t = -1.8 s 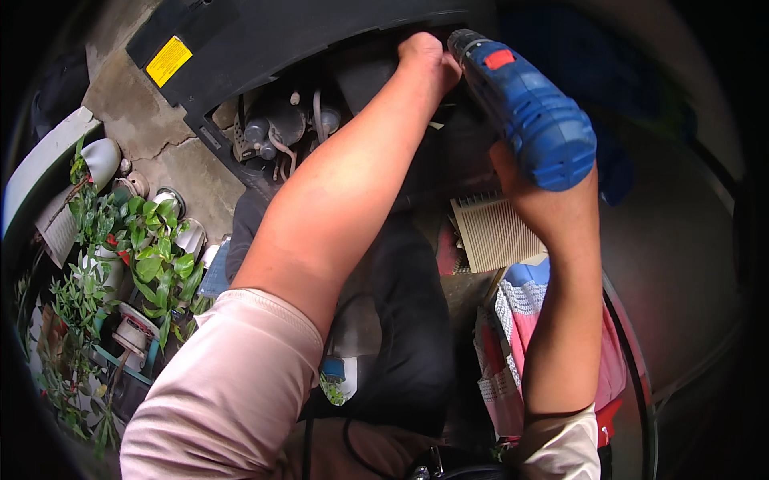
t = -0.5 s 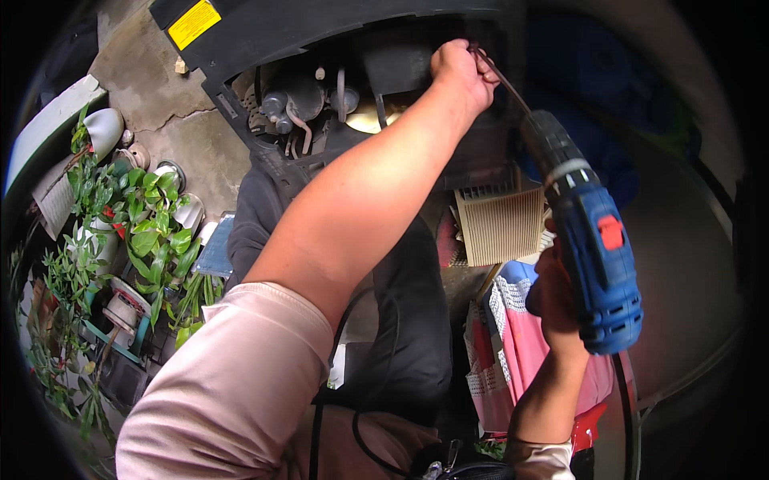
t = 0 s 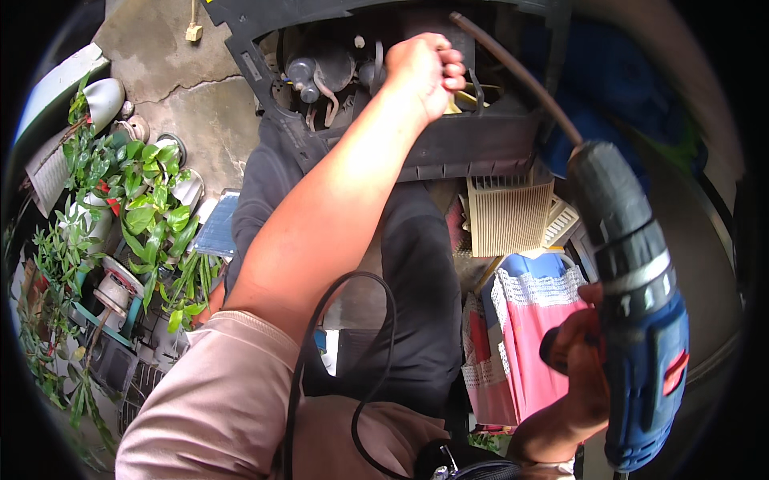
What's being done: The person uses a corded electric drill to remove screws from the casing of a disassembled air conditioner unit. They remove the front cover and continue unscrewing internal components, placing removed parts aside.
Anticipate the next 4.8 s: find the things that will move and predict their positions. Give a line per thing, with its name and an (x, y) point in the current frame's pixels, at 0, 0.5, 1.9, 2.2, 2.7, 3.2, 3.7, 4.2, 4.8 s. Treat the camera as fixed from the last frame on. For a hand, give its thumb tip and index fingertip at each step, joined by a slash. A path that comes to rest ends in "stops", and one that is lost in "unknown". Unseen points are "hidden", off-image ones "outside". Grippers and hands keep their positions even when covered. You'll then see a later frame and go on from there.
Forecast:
blue electric drill with long bit: (637, 324) (600, 114) (577, 82) (580, 91) (574, 85) (572, 69) (586, 77) (609, 172) (557, 366)
left hand: (442, 40)/(445, 45) (473, 15)/(481, 23) (482, 15)/(489, 20) (484, 14)/(493, 20) (484, 14)/(491, 19) (464, 58)/(475, 60) (456, 86)/(468, 95) (444, 71)/(458, 82) (468, 85)/(471, 98)
right hand: (593, 319)/(606, 286) (574, 155)/(568, 103) (557, 122)/(549, 89) (558, 127)/(551, 94) (553, 123)/(545, 90) (537, 105)/(534, 87) (535, 111)/(536, 97) (566, 204)/(571, 160) (526, 379)/(544, 361)

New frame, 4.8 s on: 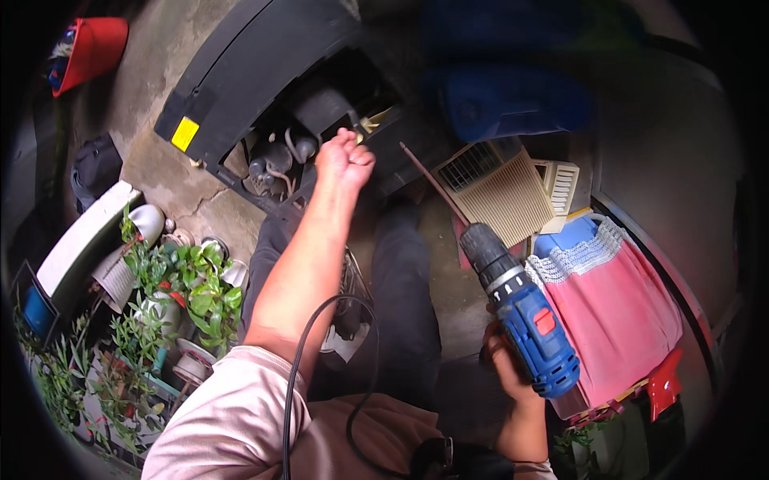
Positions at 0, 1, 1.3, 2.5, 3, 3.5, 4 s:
blue electric drill with long bit: (526, 318) (465, 174) (465, 173) (449, 158) (461, 162) (494, 201) (470, 189)
left hand: (351, 124)/(355, 132) (423, 131)/(431, 134) (423, 130)/(432, 133) (419, 126)/(430, 129) (403, 136)/(418, 145) (408, 142)/(420, 149) (428, 132)/(434, 139)
right hand: (496, 342)/(500, 316) (462, 191)/(475, 173) (461, 189)/(474, 172) (448, 176)/(461, 163) (451, 179)/(465, 171) (477, 225)/(492, 202) (457, 210)/(473, 191)

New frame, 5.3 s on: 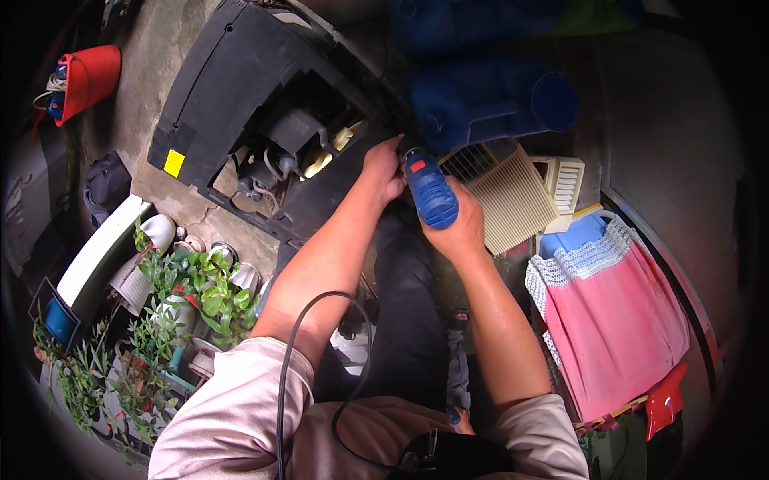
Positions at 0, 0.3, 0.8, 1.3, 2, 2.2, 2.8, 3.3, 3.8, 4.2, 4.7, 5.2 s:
blue electric drill with long bit: (429, 187) (430, 188) (415, 183) (424, 189) (479, 298) (460, 285) (328, 276) (364, 266) (205, 255) (205, 213) stops
black air conditioner unit: (274, 108) (274, 108) (274, 108) (274, 108) (274, 108) (274, 108) (298, 122) (279, 113) (238, 140) (232, 138) stops
left hand: (401, 135)/(404, 142) (403, 135)/(407, 141) (394, 132)/(400, 139) (398, 139)/(404, 144) (322, 204)/(337, 195) (293, 182)/(307, 179) (255, 190)/(252, 194) (260, 196)/(256, 195) (224, 191)/(232, 191) (219, 169)/(220, 178) stops
right hand: (423, 207)/(438, 187) (425, 207)/(439, 189) (425, 197)/(436, 179) (428, 205)/(441, 189) (460, 309)/(468, 289) (438, 300)/(445, 277) (325, 298)/(317, 275) (356, 288)/(352, 264) (215, 269)/(208, 254) (212, 229)/(205, 214) (213, 230)/(205, 213) (210, 224)/(201, 204)

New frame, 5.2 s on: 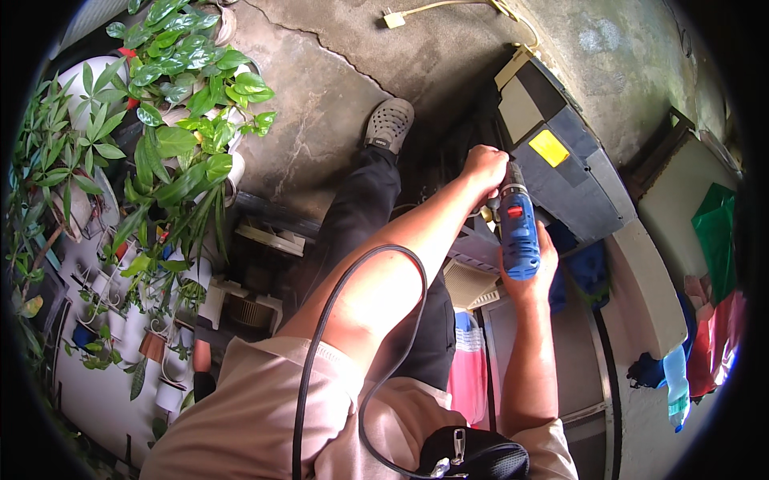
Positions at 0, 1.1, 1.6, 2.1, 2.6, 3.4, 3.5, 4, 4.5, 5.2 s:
blue electric drill with long bit: (518, 227) (516, 232) (526, 264) (523, 311) (515, 328) (509, 332) (510, 332) (509, 328) (509, 335) (494, 346)
black air conditioner unit: (536, 178) (536, 178) (536, 178) (536, 178) (543, 185) (542, 187) (541, 186) (543, 184) (543, 189) (539, 194)
left hand: (506, 156)/(508, 170) (491, 157)/(490, 168) (483, 149)/(485, 160) (489, 124)/(487, 119) (483, 118)/(481, 114) (484, 118)/(480, 111) (480, 115)/(477, 112) (478, 117)/(478, 116) (476, 116)/(471, 109) (468, 87)/(476, 94)
right hand: (509, 244)/(524, 225) (516, 245)/(534, 229) (526, 272)/(538, 251) (516, 303)/(531, 285) (506, 317)/(521, 303) (502, 324)/(505, 317) (504, 325)/(504, 321) (506, 318)/(505, 323) (513, 326)/(508, 314) (501, 332)/(491, 322)

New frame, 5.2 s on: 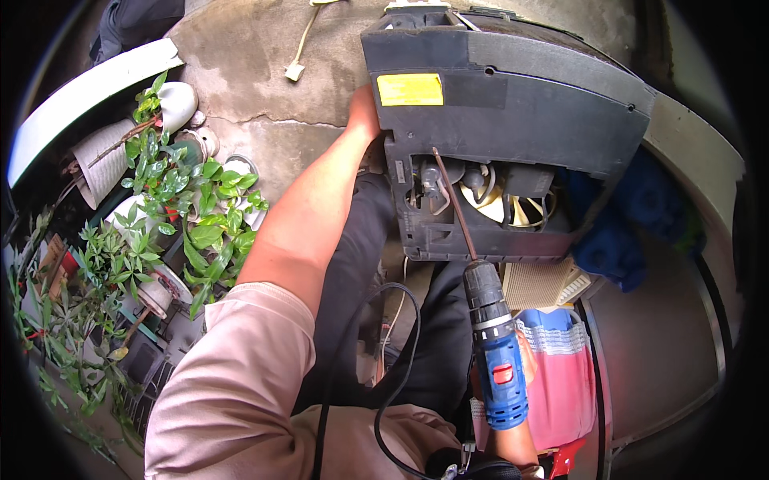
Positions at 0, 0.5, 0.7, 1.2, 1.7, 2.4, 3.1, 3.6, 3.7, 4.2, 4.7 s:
blue electric drill with long bit: (497, 364) (504, 366) (505, 361) (508, 363) (514, 374) (513, 374) (511, 373) (514, 368) stops
black air conditioner unit: (502, 144) (500, 143) (499, 142) (499, 143) (497, 142) (488, 140) (482, 141) stops
left hand: (377, 83)/(393, 83) (375, 90)/(393, 88) (373, 85)/(389, 84) (374, 83)/(387, 82) (372, 89)/(380, 87) (371, 88)/(379, 86) (365, 83)/(372, 81) (370, 81)/(378, 80) (370, 79)/(378, 78) (374, 90)/(382, 88) (369, 85)/(376, 83)
right hand: (502, 344)/(493, 332) (507, 347)/(500, 333) (509, 341)/(500, 330) (506, 345)/(504, 331) (513, 358)/(514, 344) (507, 356)/(504, 348) (508, 355)/(505, 347) (511, 351)/(505, 342) (506, 350)/(501, 344) (509, 345)/(495, 347) (508, 350)/(496, 355)

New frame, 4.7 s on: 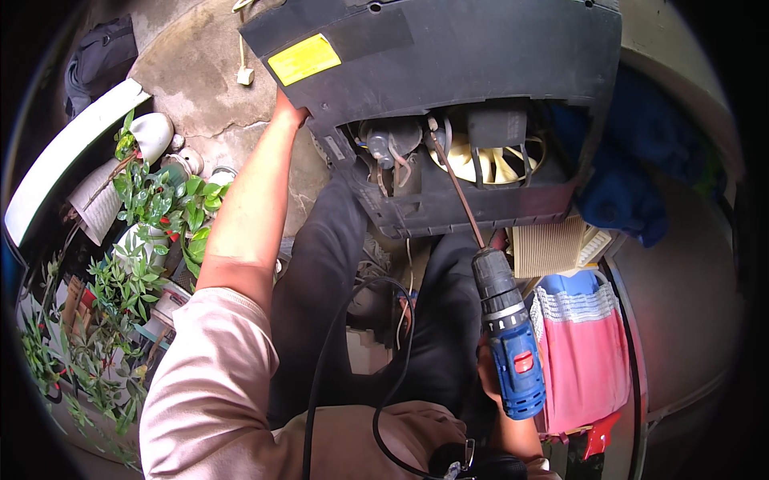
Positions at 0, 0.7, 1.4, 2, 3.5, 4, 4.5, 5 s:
blue electric drill with long bit: (513, 352) (514, 356) (635, 155) (627, 126) (655, 140) (623, 111) (605, 110) (602, 117)
left hand: (309, 68)/(318, 64) (304, 71)/(312, 68) (295, 114)/(291, 130) (334, 140)/(338, 149) (352, 111)/(357, 119) (289, 143)/(300, 147) (354, 161)/(349, 156) (360, 152)/(350, 148)
right hand: (507, 337)/(493, 343) (486, 355)/(498, 341) (617, 195)/(615, 145) (626, 171)/(610, 126) (646, 182)/(633, 150) (610, 145)/(607, 128) (591, 141)/(593, 132) (589, 149)/(588, 134)

